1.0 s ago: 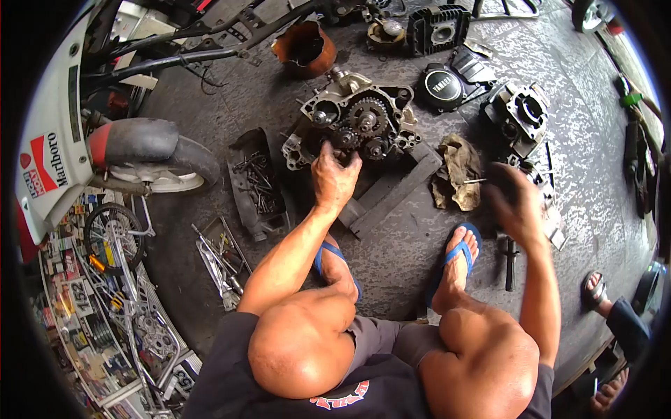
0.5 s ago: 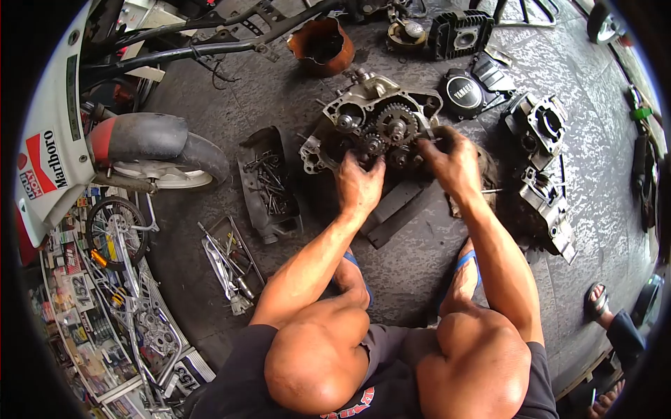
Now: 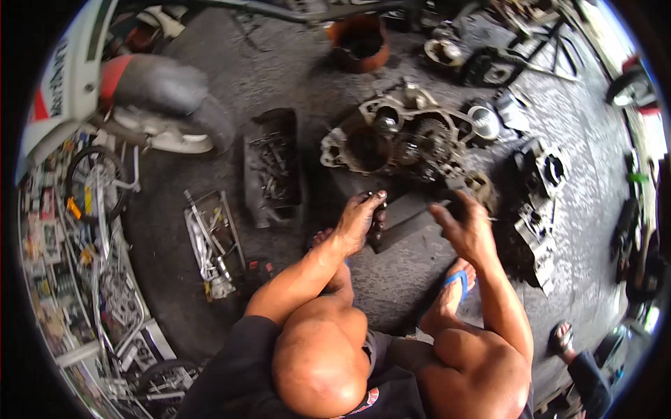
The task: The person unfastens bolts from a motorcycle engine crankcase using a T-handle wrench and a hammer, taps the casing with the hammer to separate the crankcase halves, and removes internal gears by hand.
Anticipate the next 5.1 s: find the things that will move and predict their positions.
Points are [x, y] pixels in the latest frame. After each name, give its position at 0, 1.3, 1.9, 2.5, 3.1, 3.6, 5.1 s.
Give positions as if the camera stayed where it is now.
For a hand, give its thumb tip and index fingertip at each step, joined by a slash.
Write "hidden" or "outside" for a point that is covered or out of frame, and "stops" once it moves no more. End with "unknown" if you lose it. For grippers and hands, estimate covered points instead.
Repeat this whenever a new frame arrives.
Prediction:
left hand: [379, 190]/[381, 202] [399, 123]/[386, 115] [389, 138]/[376, 121] [400, 163]/[396, 123] [407, 173]/[393, 163] [410, 170]/[392, 168] [433, 172]/[444, 133]
right hand: [431, 211]/[443, 196] [412, 134]/[423, 115] [430, 150]/[439, 114] [425, 156]/[439, 117] [418, 183]/[435, 162] [420, 183]/[441, 163] [446, 165]/[469, 146]

